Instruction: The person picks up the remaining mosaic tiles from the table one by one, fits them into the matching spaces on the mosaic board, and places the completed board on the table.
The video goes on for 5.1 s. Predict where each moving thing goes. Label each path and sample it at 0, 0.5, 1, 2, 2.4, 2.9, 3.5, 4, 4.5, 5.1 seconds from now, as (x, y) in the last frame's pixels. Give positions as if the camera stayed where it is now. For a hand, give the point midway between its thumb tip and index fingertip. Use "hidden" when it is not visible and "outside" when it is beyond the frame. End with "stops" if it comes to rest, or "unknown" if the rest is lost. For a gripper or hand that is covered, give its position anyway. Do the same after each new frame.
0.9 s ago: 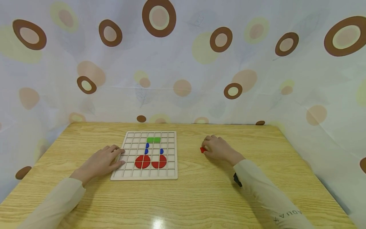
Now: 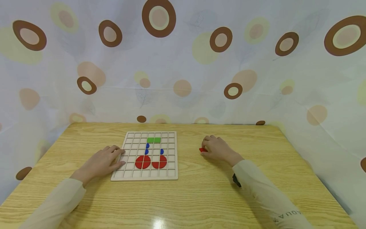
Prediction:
red quarter-circle tile: (202, 150) (202, 151) (202, 151) (196, 150) (189, 152) (177, 154) (164, 157) (158, 158) stops
right hand: (205, 150) (205, 151) (206, 151) (200, 149) (194, 151) (183, 154) (170, 157) (165, 156) stops

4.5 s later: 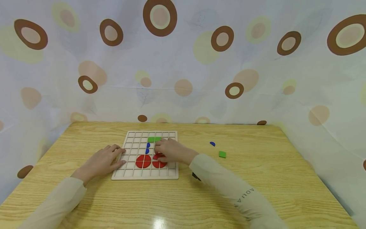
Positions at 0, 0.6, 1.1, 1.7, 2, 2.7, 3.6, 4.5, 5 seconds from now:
right hand: (162, 155) (162, 156) (162, 156) (163, 155) (162, 156) (163, 156) (169, 151) (194, 147) (208, 144)

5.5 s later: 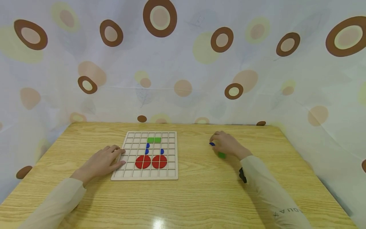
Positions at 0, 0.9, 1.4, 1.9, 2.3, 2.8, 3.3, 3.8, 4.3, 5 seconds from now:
blue semicircle tile: (212, 144) (212, 144) (212, 144) (212, 144) (212, 144) (212, 144) (209, 143) (202, 145) (193, 147) (178, 147)
right hand: (214, 144) (215, 144) (215, 143) (214, 143) (213, 143) (213, 143) (211, 143) (204, 145) (195, 148) (181, 147)

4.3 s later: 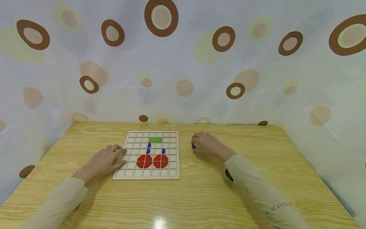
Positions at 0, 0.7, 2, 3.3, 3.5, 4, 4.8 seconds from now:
blue semicircle tile: (194, 147) (179, 147) (164, 144) stops
right hand: (196, 147) (183, 146) (168, 144) stops

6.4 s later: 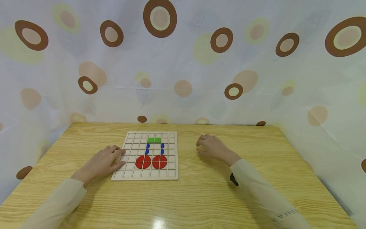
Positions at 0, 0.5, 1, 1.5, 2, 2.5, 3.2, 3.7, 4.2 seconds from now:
green square tile: (222, 154) (222, 154) (222, 154) (222, 155) (222, 155) (222, 155) (219, 152) (208, 148) (194, 144)
right hand: (201, 148) (213, 150) (221, 152) (225, 154) (225, 155) (226, 155) (222, 151) (213, 148) (199, 143)

